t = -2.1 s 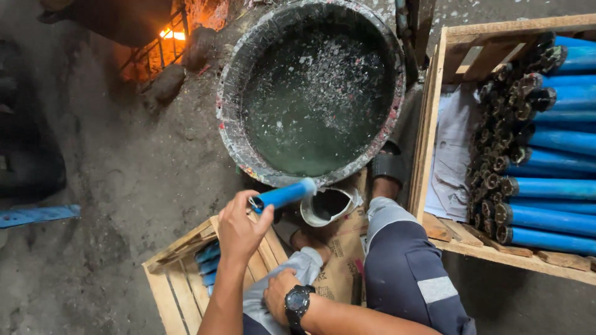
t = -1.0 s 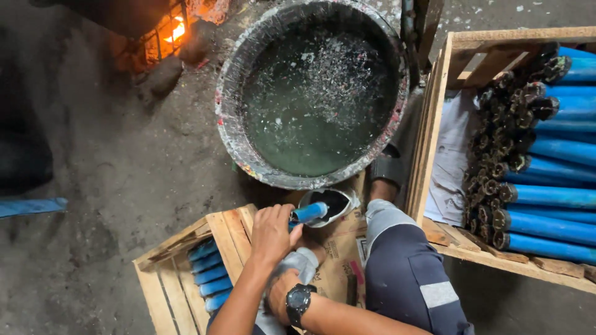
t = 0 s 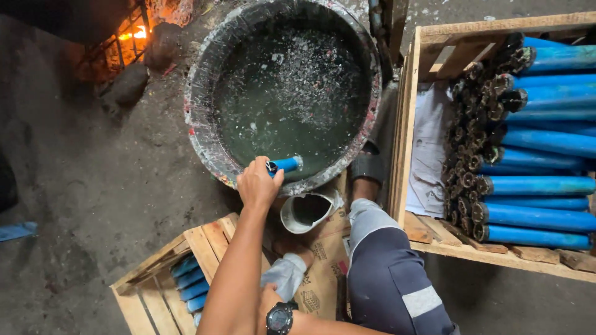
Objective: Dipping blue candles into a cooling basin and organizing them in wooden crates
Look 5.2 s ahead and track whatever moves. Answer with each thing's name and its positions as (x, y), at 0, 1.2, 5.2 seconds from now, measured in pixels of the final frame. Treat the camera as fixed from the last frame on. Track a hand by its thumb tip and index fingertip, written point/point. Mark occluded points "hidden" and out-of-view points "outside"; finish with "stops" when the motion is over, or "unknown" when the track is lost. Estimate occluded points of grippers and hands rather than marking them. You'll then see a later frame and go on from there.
blue tube candle mold: (284, 166) (254, 213) outside
left hand: (280, 173)/(266, 164) (231, 255)/(221, 241) outside
right hand: (255, 321)/(248, 312) (269, 209)/(271, 200) unknown

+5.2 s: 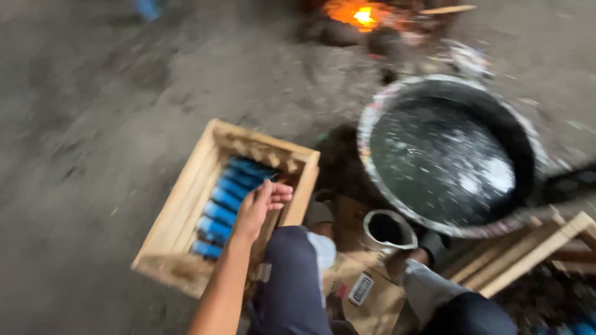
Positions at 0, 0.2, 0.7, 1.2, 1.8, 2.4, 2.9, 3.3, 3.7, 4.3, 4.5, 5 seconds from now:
blue tube candle mold with greenish stains: hidden hidden hidden outside outside (428, 271) (431, 260) (439, 257) (462, 264) (430, 227) (418, 225) (424, 234)
left hand: (268, 183)/(286, 190) (364, 223)/(367, 224) (346, 258)/(346, 236) unknown

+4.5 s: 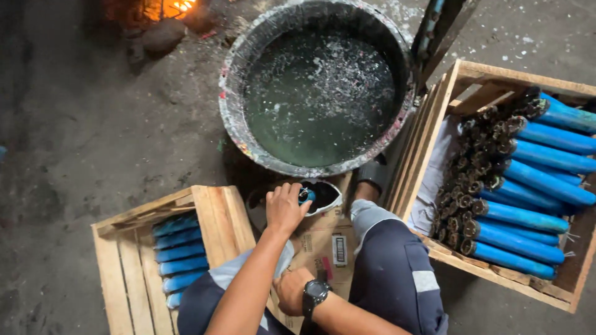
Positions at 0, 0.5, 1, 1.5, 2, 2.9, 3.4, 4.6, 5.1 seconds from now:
blue tube candle mold with greenish stains: (306, 195) (307, 205) (297, 217) (300, 198) (311, 148) (300, 185) (310, 200) (299, 217) (304, 158)
left hand: (308, 203)/(299, 189) (308, 214)/(296, 199) (295, 224)/(282, 208) (293, 203)/(279, 187) (310, 152)/(296, 139) (295, 192)/(279, 176) (310, 207)/(299, 193) (295, 225)/(285, 208) (299, 164)/(286, 150)
right hand: (281, 296)/(281, 288) (281, 301)/(282, 290) (283, 298)/(282, 286) (277, 298)/(278, 286) (268, 302)/(271, 285) (278, 293)/(278, 282) (276, 297)/(280, 288) (280, 299)/(281, 283) (278, 293)/(278, 282)

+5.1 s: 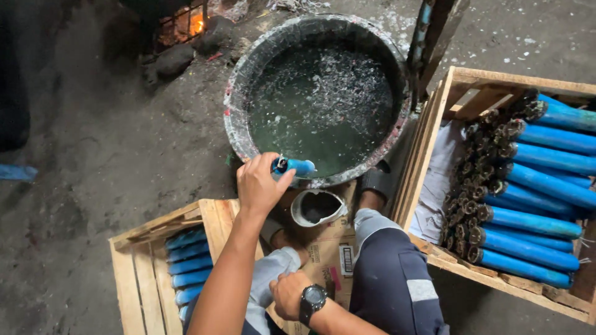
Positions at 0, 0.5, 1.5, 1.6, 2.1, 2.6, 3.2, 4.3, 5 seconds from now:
blue tube candle mold with greenish stains: (294, 167) (304, 162) (302, 209) (305, 208) (307, 204) (296, 216) (301, 159) (280, 161) (266, 201)
left hand: (291, 172)/(278, 160) (303, 165)/(290, 154) (299, 214)/(287, 200) (304, 215)/(293, 201) (308, 211)/(297, 197) (293, 222)/(281, 208) (297, 161)/(284, 150) (251, 171)/(245, 164) (229, 225)/(218, 207)
right hand: (277, 299)/(277, 289) (271, 300)/(279, 292) (282, 300)/(285, 295) (282, 308)/(287, 300) (289, 321)/(290, 307) (288, 312)/(290, 307) (285, 305)/(287, 303) (281, 293)/(282, 286) (285, 223)/(280, 217)

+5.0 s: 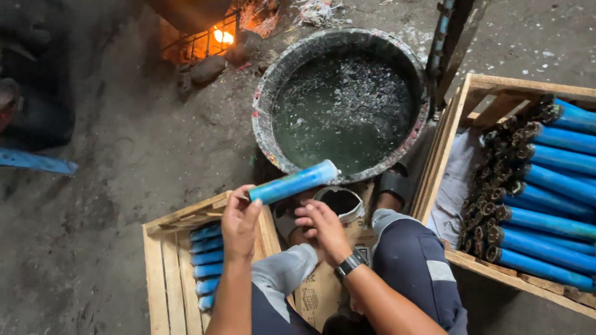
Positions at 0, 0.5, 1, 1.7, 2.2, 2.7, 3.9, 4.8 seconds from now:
blue tube candle mold with greenish stains: (292, 183) (298, 214) (289, 217) (264, 231) (174, 256) (123, 303) (207, 315) outside
left hand: (259, 202)/(250, 186) (292, 260)/(280, 243) (288, 237)/(281, 223) (285, 229)/(280, 227) (214, 243)/(220, 235) (146, 293)/(154, 294) (211, 307)/(217, 317) (185, 287)/(190, 283)
right hand: (308, 207)/(302, 203) (309, 203)/(306, 207) (297, 212)/(294, 202) (294, 214)/(294, 200) (291, 220)/(291, 210) (276, 234)/(276, 227) (341, 222)/(341, 221) (315, 269)/(313, 259)

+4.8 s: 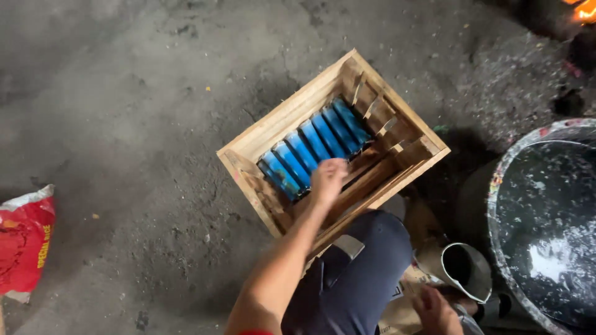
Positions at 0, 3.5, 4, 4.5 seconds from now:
plain blue tube candle mold: hidden outside (513, 318) outside
left hand: (341, 164)/(342, 162) (438, 299)/(442, 283) outside/(537, 307) outside
right hand: (415, 298)/(417, 285) outside outside outside/(530, 327)

